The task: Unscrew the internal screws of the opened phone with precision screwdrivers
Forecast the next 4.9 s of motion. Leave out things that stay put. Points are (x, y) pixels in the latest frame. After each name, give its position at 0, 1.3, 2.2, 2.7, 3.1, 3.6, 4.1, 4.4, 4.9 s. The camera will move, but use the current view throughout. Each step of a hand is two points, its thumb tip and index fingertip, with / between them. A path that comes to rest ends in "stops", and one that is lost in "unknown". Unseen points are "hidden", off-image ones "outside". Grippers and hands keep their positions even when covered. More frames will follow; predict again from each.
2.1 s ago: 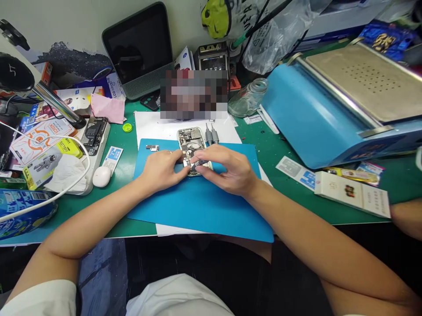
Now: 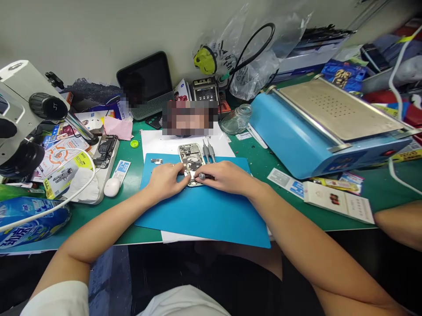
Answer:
gray precision screwdriver: (203, 176) (203, 179) (254, 138) (223, 153) (218, 157) stops
gray precision screwdriver: (206, 151) (206, 151) (206, 151) (206, 151) (206, 151) (206, 151) (212, 153) (231, 136) (229, 157)
right hand: (198, 179)/(195, 180) (198, 179)/(196, 182) (242, 133)/(237, 140) (228, 154)/(214, 151) (220, 151)/(210, 150) (208, 165)/(211, 164) (211, 159)/(215, 160) (245, 135)/(240, 137) (236, 131)/(234, 138)

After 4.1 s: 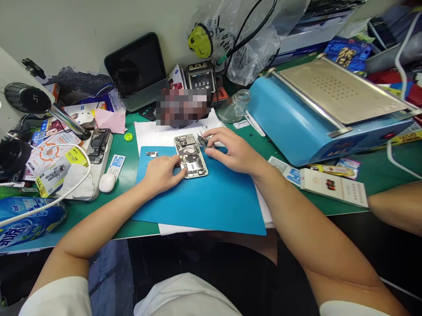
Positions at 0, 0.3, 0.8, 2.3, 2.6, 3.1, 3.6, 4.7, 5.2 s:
gray precision screwdriver: (207, 143) (225, 124) (224, 147) (240, 139) (264, 133) (253, 126) (258, 127) (247, 156) (207, 175)
right hand: (207, 150)/(210, 150) (240, 122)/(235, 126) (231, 119)/(230, 127) (270, 107)/(239, 127) (328, 106)/(259, 118) (302, 106)/(249, 118) (306, 106)/(255, 122) (228, 163)/(241, 141) (199, 178)/(208, 167)

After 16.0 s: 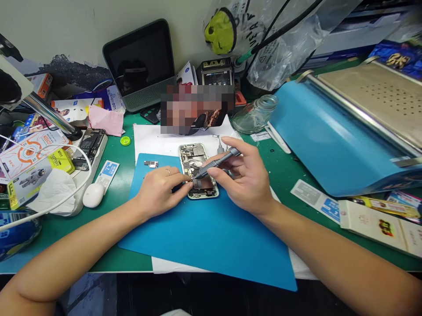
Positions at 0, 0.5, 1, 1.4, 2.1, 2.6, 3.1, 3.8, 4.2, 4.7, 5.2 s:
gray precision screwdriver: (214, 163) (216, 162) (215, 164) (218, 164) (216, 177) (213, 177) (212, 177) (210, 180) stops
left hand: (192, 183)/(190, 182) (191, 182)/(190, 181) (191, 182)/(189, 183) (186, 177)/(187, 178) (191, 186)/(184, 187) stops
right hand: (207, 170)/(219, 140) (210, 168)/(222, 138) (207, 170)/(219, 141) (212, 170)/(227, 138) (210, 180)/(213, 160) (208, 181)/(206, 162) (207, 182)/(207, 163) (210, 184)/(205, 170) (214, 181)/(208, 170) (214, 182)/(207, 171) (210, 185)/(205, 173)

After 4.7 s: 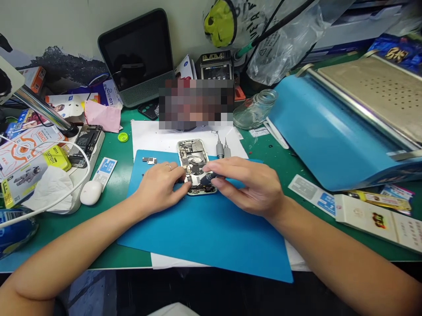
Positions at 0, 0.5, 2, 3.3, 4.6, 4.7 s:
gray precision screwdriver: (209, 176) (209, 177) (211, 179) (210, 173) (219, 166) (219, 166)
left hand: (189, 182)/(181, 184) (188, 182)/(181, 184) (185, 171)/(183, 178) (182, 170)/(186, 177) (190, 184)/(188, 181) (191, 183)/(188, 180)
right hand: (212, 178)/(206, 166) (209, 181)/(204, 169) (207, 186)/(202, 172) (208, 178)/(210, 158) (217, 168)/(226, 150) (218, 168)/(226, 149)

